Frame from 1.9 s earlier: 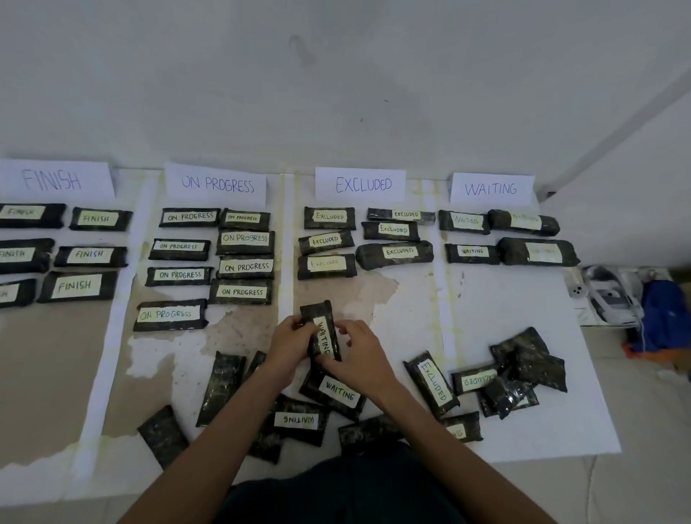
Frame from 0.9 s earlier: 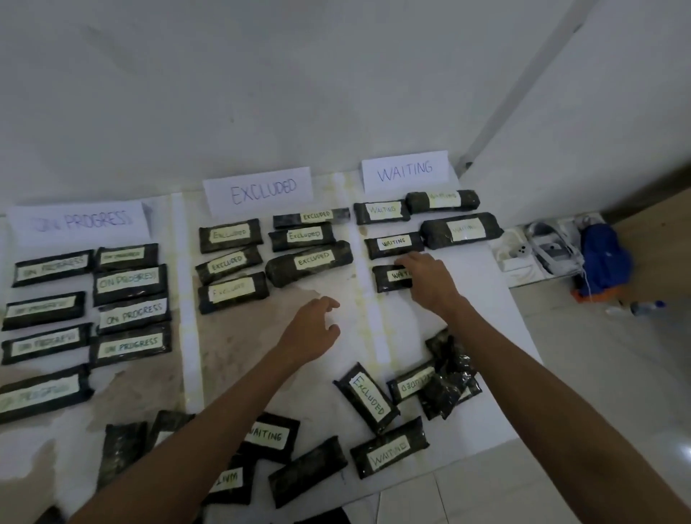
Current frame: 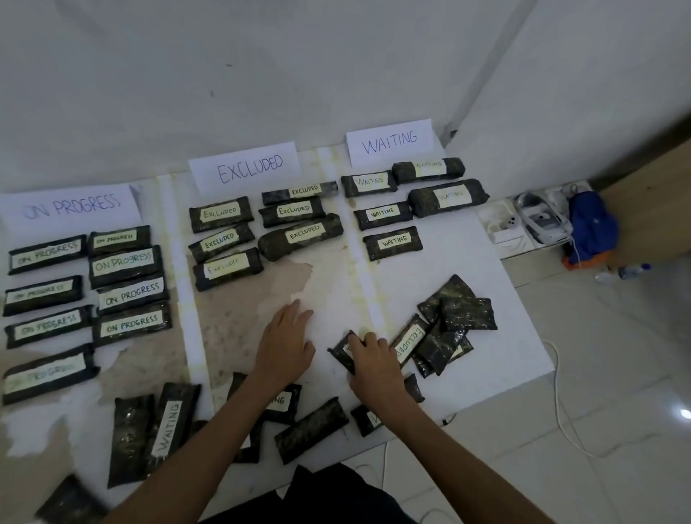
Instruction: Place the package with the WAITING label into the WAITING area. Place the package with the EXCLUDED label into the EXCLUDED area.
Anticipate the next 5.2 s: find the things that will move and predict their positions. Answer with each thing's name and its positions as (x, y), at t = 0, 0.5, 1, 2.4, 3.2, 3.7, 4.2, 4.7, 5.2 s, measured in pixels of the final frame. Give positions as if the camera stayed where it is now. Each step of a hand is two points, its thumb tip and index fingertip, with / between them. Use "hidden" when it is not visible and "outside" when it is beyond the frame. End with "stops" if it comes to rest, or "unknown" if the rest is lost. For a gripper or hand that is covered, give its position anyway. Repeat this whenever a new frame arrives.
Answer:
black package labeled EXCLUDED: (356, 357) (311, 263) stops
black package labeled WAITING: (270, 399) (270, 399) (270, 399) (459, 246) (450, 231) stops
black package labeled EXCLUDED: (408, 340) (408, 340) (408, 340) (408, 340) (402, 300) (309, 300) (242, 298) stops
long black package labeled WAITING: (170, 427) (170, 427) (170, 427) (170, 427) (170, 427) (170, 427) (170, 427) (163, 421) (205, 400)
left hand: (308, 340)/(307, 307) (250, 325)/(248, 293) (237, 340)/(236, 309) (385, 309)/(385, 282) (398, 312)/(392, 302) (308, 304)/(298, 295) (173, 355)/(177, 354) (186, 438)/(158, 405) (209, 428)/(194, 361)
right hand: (360, 396)/(356, 358) (323, 271)/(298, 251) (300, 298)/(281, 276) (478, 258)/(458, 234) (430, 283)/(427, 255) (326, 324)/(317, 293) (265, 294)/(245, 283) (236, 367)/(216, 342) (238, 406)/(211, 380)

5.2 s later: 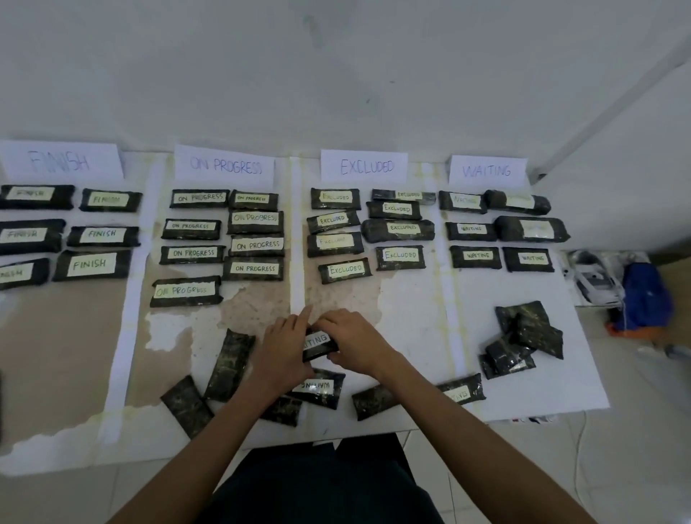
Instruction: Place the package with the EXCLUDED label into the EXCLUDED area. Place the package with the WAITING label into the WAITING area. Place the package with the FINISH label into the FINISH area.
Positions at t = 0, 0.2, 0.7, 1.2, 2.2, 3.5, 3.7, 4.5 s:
long black package labeled WAITING: (311, 342) (349, 332) (475, 290) (485, 286) stops
black package labeled FINISH: (538, 336) (538, 336) (538, 336) (538, 336) (527, 334) (379, 296) (320, 295) (78, 308)
left hand: (311, 366)/(308, 309) (346, 350)/(353, 300) (426, 318)/(431, 294) (455, 318)/(455, 296) (527, 341)/(523, 329) (383, 313)/(377, 304) (314, 317)/(306, 303) (59, 358)/(50, 338)
right hand: (336, 355)/(319, 328) (373, 347)/(356, 319) (500, 299)/(491, 278) (514, 302)/(508, 275) (542, 321)/(538, 307) (382, 322)/(386, 294) (324, 325)/(327, 290) (96, 327)/(79, 300)

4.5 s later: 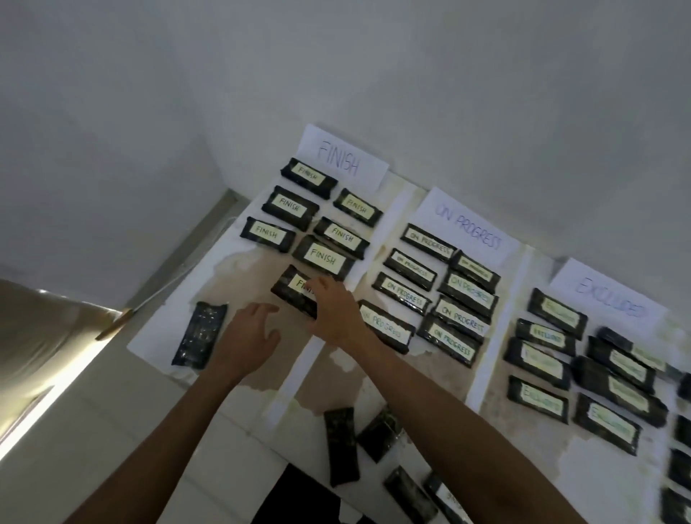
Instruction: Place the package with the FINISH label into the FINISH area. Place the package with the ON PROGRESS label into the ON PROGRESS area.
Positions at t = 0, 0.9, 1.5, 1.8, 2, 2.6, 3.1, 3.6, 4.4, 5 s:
black package labeled ON PROGRESS: (200, 335) (204, 314) (268, 332) (319, 345) (361, 356) (427, 361) (439, 372) stops
black package labeled EXCLUDED: (381, 432) (381, 432) (381, 432) (381, 432) (381, 432) (394, 413) (395, 411) (427, 409) (591, 458) (594, 461)
left hand: (277, 331)/(276, 308) (204, 318)/(202, 297) (255, 327)/(243, 298) (314, 351)/(310, 329) (357, 367)/(352, 342) (401, 423)/(393, 382) (400, 407)/(414, 394) (424, 409)/(439, 402) (504, 452)/(511, 433) (456, 508)/(472, 481)
right hand: (310, 320)/(309, 289) (308, 319)/(303, 288) (267, 339)/(282, 296) (306, 367)/(323, 333) (353, 381)/(365, 351) (435, 392)/(434, 361) (448, 412)/(454, 382) (413, 429)/(429, 396) (600, 481)/(595, 445) (557, 508)/(557, 466)

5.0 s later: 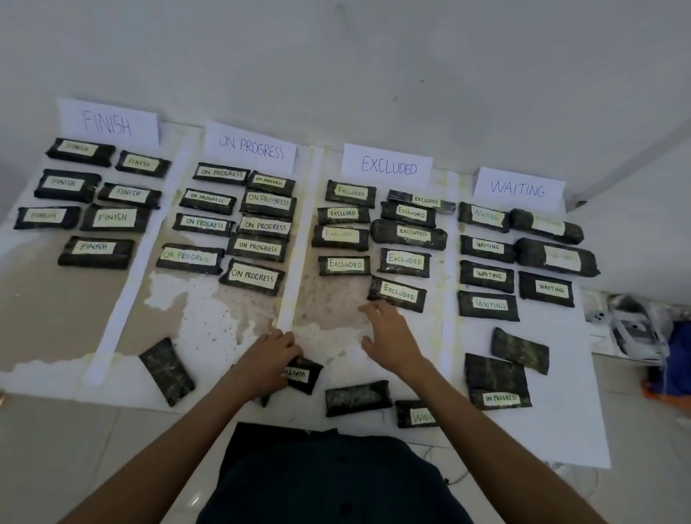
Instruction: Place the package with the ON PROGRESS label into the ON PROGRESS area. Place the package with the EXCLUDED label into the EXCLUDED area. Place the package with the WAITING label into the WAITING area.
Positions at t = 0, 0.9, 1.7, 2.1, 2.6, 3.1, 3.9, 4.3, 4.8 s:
black package labeled WAITING: (294, 373) (475, 322) (541, 323) stops
black package labeled EXCLUDED: (520, 350) (520, 350) (520, 350) (515, 348) (517, 338) (439, 337) (379, 323) (340, 292) (340, 288)
left hand: (289, 376)/(302, 351) (457, 329)/(448, 310) (486, 349)/(498, 330) (461, 354)/(469, 334) (468, 350)/(479, 329) (453, 340)/(442, 321) (386, 331)/(386, 312) (329, 308)/(342, 284) (325, 315)/(341, 292)
right hand: (364, 337)/(360, 307) (476, 348)/(485, 320) (550, 353)/(542, 328) (529, 380)/(526, 353) (537, 353)/(530, 335) (439, 366)/(446, 345) (390, 334)/(391, 316) (404, 326)/(397, 297) (408, 339)/(396, 312)

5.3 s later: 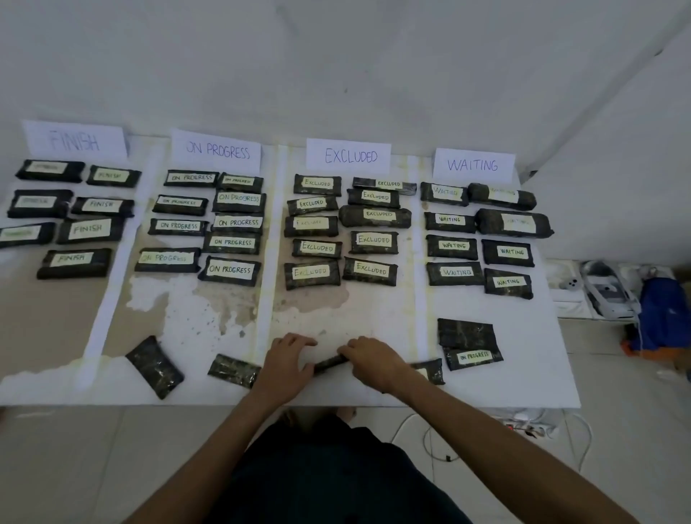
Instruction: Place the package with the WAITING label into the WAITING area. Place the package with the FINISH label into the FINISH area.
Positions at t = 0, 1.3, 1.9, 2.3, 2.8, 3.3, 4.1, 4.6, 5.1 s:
black package labeled FINISH: (329, 363) (207, 342) (101, 334) (22, 308) (15, 270) stops
black package labeled WAITING: (154, 366) (154, 366) (154, 366) (154, 369) (154, 370) (150, 362) (146, 344) (182, 337) (313, 312)
left hand: (311, 364)/(314, 344) (197, 366)/(198, 333) (54, 363)/(76, 331) outside outside (22, 305)/(30, 280) (124, 370)/(133, 336) (159, 357)/(179, 318) (290, 332)/(304, 303)
right hand: (359, 364)/(345, 351) (227, 355)/(234, 324) (135, 355)/(145, 329) (128, 352)/(144, 330) (127, 345)/(145, 324) (124, 375)/(147, 337) (143, 337)/(156, 326) (185, 318)/(207, 301) (352, 328)/(362, 313)

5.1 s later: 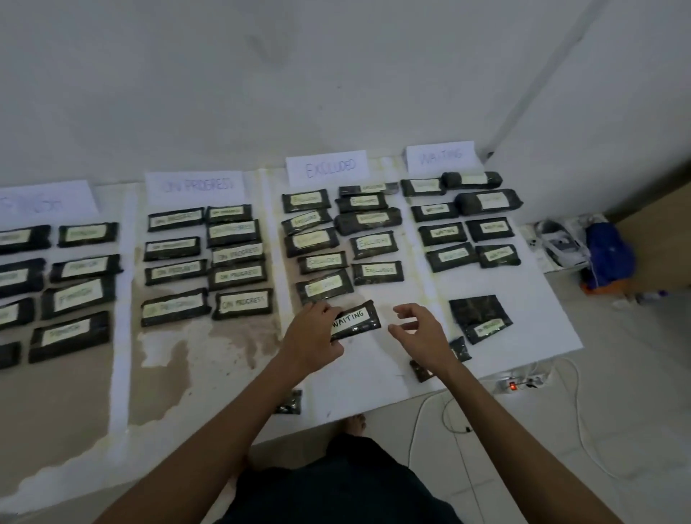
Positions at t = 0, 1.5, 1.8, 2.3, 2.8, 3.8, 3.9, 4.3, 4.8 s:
black package labeled WAITING: (350, 321) (459, 281) stops
black package labeled FINISH: (476, 310) (477, 293) (470, 300) (419, 307) (272, 340) (59, 386) stops
left hand: (335, 345)/(337, 314) (452, 289)/(456, 273) (444, 296)/(453, 284) (401, 307)/(388, 288) (228, 359)/(217, 339) (29, 436)/(10, 394) (39, 438)/(23, 394) (118, 434)/(122, 396) (198, 434)/(202, 401)
right hand: (390, 326)/(394, 310) (493, 296)/(492, 283) (481, 309)/(480, 279) (430, 327)/(425, 295) (286, 359)/(286, 324) (69, 405)/(76, 365) (73, 404)/(78, 365) (152, 377)/(149, 355) (264, 412)/(261, 378)

